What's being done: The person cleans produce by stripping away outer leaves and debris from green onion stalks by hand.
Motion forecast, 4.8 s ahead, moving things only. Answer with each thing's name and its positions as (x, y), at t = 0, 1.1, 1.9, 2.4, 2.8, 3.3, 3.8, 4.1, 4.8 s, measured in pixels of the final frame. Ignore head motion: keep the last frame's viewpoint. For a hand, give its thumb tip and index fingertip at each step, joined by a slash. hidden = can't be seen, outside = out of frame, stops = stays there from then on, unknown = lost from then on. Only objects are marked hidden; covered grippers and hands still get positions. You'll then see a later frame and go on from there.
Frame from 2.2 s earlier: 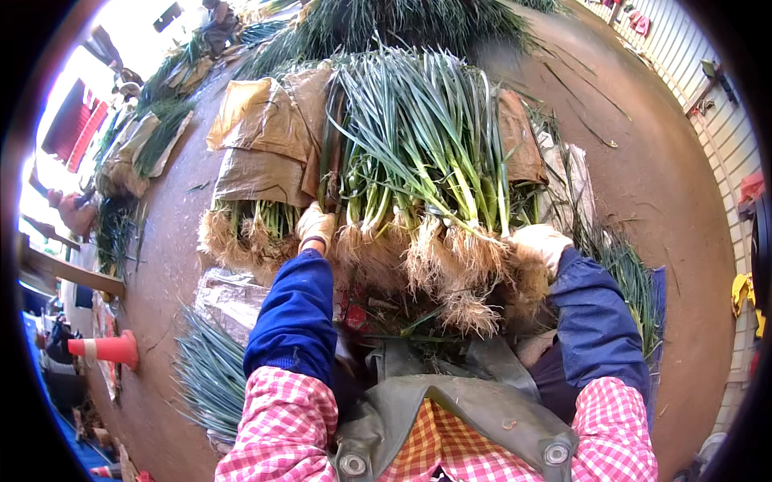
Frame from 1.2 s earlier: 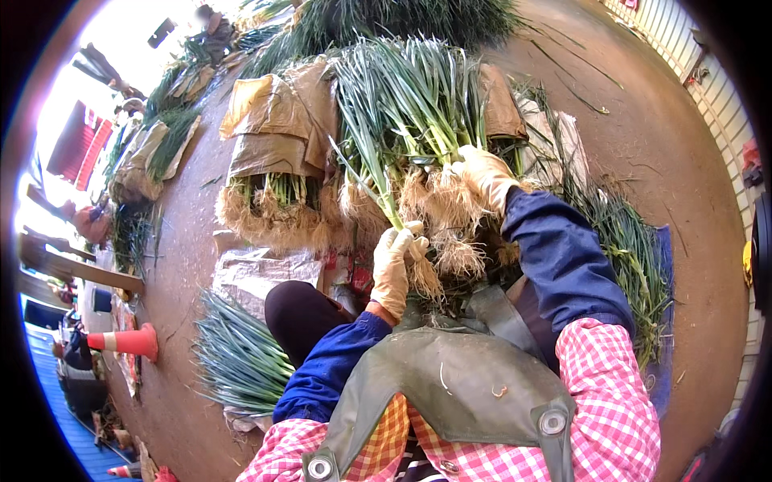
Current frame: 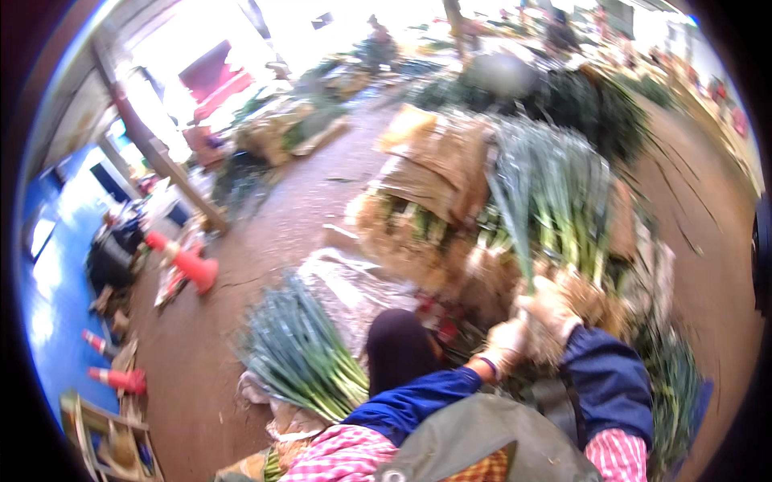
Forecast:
bunch of green onions: (523, 259) (508, 274) (483, 269) (491, 261) (496, 263) (496, 246) (496, 263) (490, 263) (509, 273)
single green onion: hidden hidden hidden hidden hidden (564, 232) (548, 250) (532, 259) (550, 265)
green onion leaf: hidden hidden (495, 260) (718, 392) hidden hidden hidden hidden hidden
left hand: (525, 328)/(520, 313) (521, 329)/(530, 334) (500, 305)/(510, 310) (501, 283)/(515, 290) (505, 292)/(526, 301) (529, 293)/(538, 291) (517, 292)/(530, 290) (515, 296)/(526, 299) (542, 319)/(545, 319)
right hand: (522, 300)/(527, 291) (508, 277)/(502, 281) (524, 314)/(520, 324) (684, 425)/(693, 417) (511, 334)/(514, 330) (566, 264)/(574, 269) (537, 293)/(546, 292) (550, 278)/(544, 284) (536, 298)/(534, 299)

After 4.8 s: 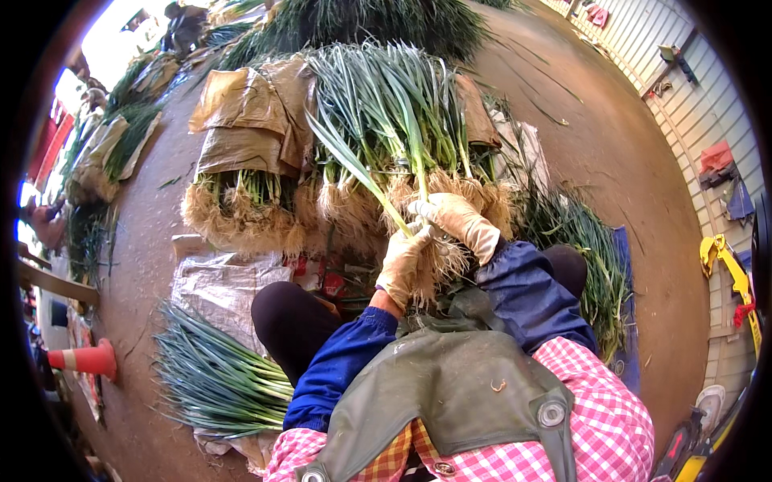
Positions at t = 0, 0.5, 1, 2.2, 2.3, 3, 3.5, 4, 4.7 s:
bunch of green onions: (376, 193) (358, 195) (361, 201) (392, 182) (401, 168) (386, 176) (386, 172) (362, 199) (352, 182)
single green onion: (420, 169) (401, 174) (398, 172) hidden hidden hidden hidden hidden hidden
left hand: (433, 228)/(435, 227) (410, 218)/(427, 223) (406, 222)/(428, 221) (434, 229)/(434, 220) (430, 225)/(433, 220) (416, 216)/(422, 216) (411, 219)/(418, 219) (411, 222)/(425, 227) (384, 203)/(393, 203)
right hand: (417, 208)/(414, 210) (430, 216)/(424, 218) (406, 186)/(390, 195) (412, 208)/(413, 212) (416, 197)/(414, 204) (446, 262)/(446, 267) (473, 221)/(468, 216) (419, 259)/(420, 249) (412, 167)/(426, 164)

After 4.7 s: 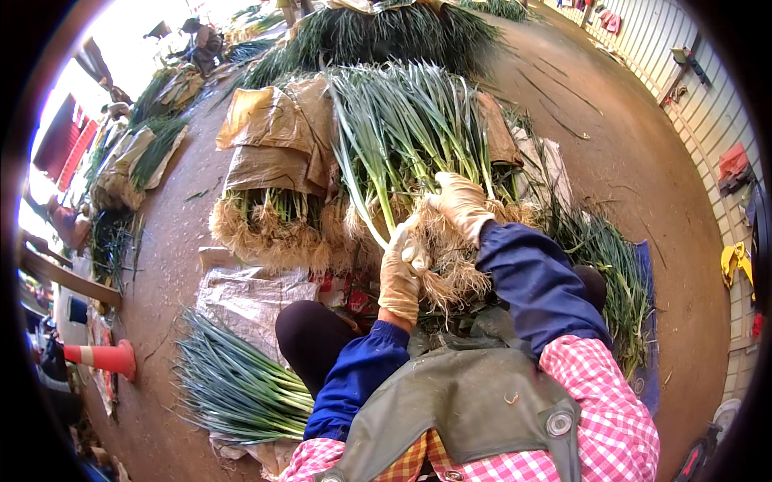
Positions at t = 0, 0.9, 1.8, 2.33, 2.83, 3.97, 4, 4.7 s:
bunch of green onions: (374, 205) (376, 215) (383, 221) (389, 217) (380, 218) (387, 222) (389, 222) (393, 215)
single green onion: hidden (449, 142) (423, 186) hidden hidden hidden hidden hidden
single green onion: hidden hidden hidden (432, 179) (417, 183) (424, 200) stops
left hand: (405, 225)/(413, 225) (411, 239)/(419, 234) (418, 240)/(424, 239) (423, 231)/(429, 231) (419, 233)/(425, 234) (417, 241)/(419, 245) (418, 242)/(420, 245) (422, 242)/(427, 240)
right hand: (433, 189)/(446, 185) (457, 162)/(455, 168) (422, 211)/(423, 221) (436, 196)/(445, 197) (428, 192)/(428, 193) (445, 188)/(441, 194) (433, 194)/(431, 200) (442, 217)/(437, 221)

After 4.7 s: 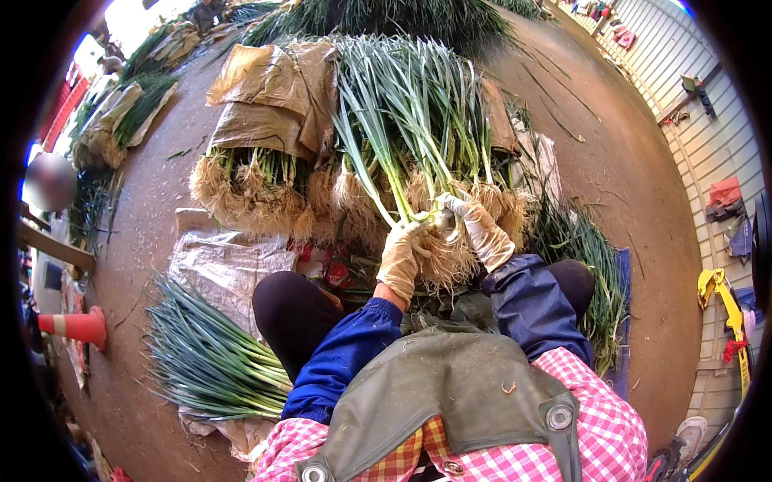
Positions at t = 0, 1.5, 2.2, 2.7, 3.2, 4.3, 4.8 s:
bunch of green onions: (392, 187) (374, 181) (397, 195) (386, 190) (396, 193) (387, 186) (388, 192)
left hand: (418, 219)/(423, 218) (410, 219)/(420, 220) (442, 237)/(443, 242) (423, 231)/(425, 231) (424, 232)/(433, 232) (427, 220)/(427, 212) (426, 225)/(432, 224)
right hand: (444, 195)/(438, 199) (495, 189)/(491, 192) (411, 176)/(406, 183) (429, 217)/(427, 227) (443, 229)/(435, 242) (479, 161)/(489, 168) (422, 209)/(428, 205)

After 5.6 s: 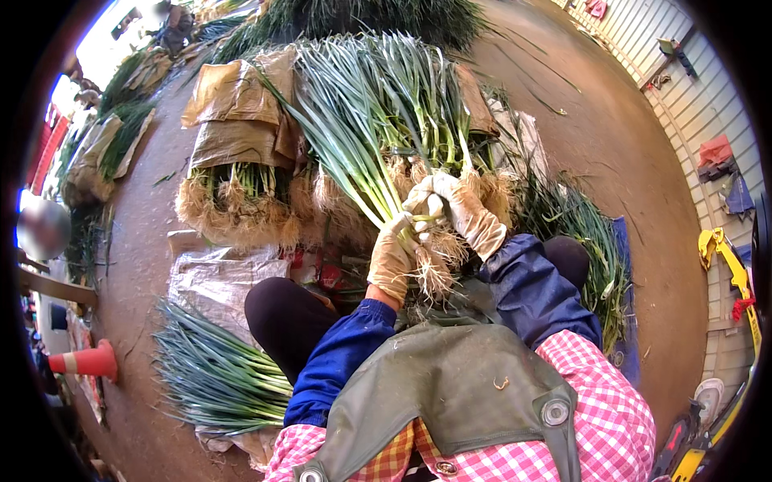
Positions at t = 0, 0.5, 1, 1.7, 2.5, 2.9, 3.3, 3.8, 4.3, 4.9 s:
bunch of green onions: (376, 190) (344, 187) (378, 186) (385, 184) (381, 191) (371, 186) (373, 193) (364, 190) (374, 195) (376, 195)
left hand: (406, 214)/(414, 206) (382, 205)/(394, 199) (410, 211)/(422, 207) (418, 210)/(427, 201) (415, 221)/(421, 222) (400, 216)/(414, 208) (409, 219)/(414, 214) (397, 215)/(409, 205) (418, 223)/(421, 205) (423, 232)/(428, 236)
right hand: (432, 180)/(423, 190) (525, 240)/(519, 248) (462, 232)/(450, 207) (462, 176)/(471, 177) (410, 203)/(418, 208) (434, 153)/(450, 148) (397, 184)/(409, 190) (460, 209)/(450, 216) (537, 208)/(538, 206) (410, 205)/(416, 210)

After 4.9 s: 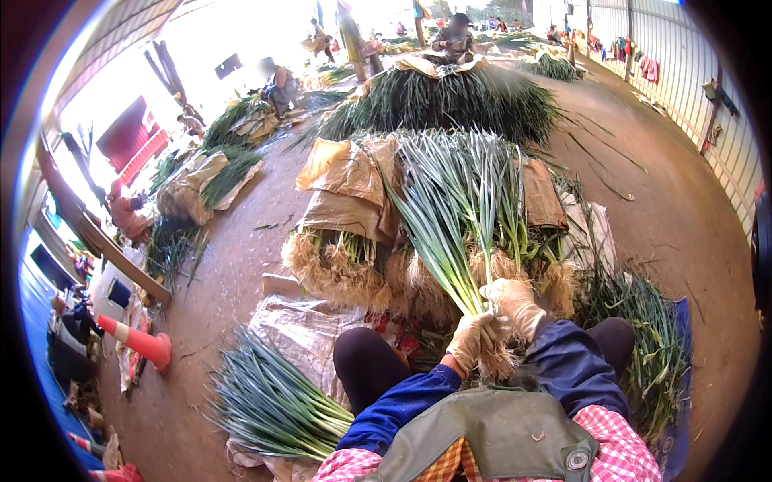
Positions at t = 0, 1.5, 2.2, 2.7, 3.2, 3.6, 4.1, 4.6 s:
single green onion: (516, 241) (516, 241) (516, 241) (517, 250) (501, 252) (485, 248) (496, 266) (500, 261)
left hand: (494, 312)/(497, 316) (474, 296)/(482, 302) (496, 306)/(499, 306) (485, 299)/(491, 295) (487, 314)/(487, 316) (492, 313)/(491, 312) stops
right hand: (485, 288)/(490, 293) (476, 290)/(474, 298) (485, 355)/(485, 350) (509, 289)/(513, 290) (499, 267)/(508, 270) (482, 271)/(487, 265) (595, 294)/(599, 291) (492, 283)/(494, 294)

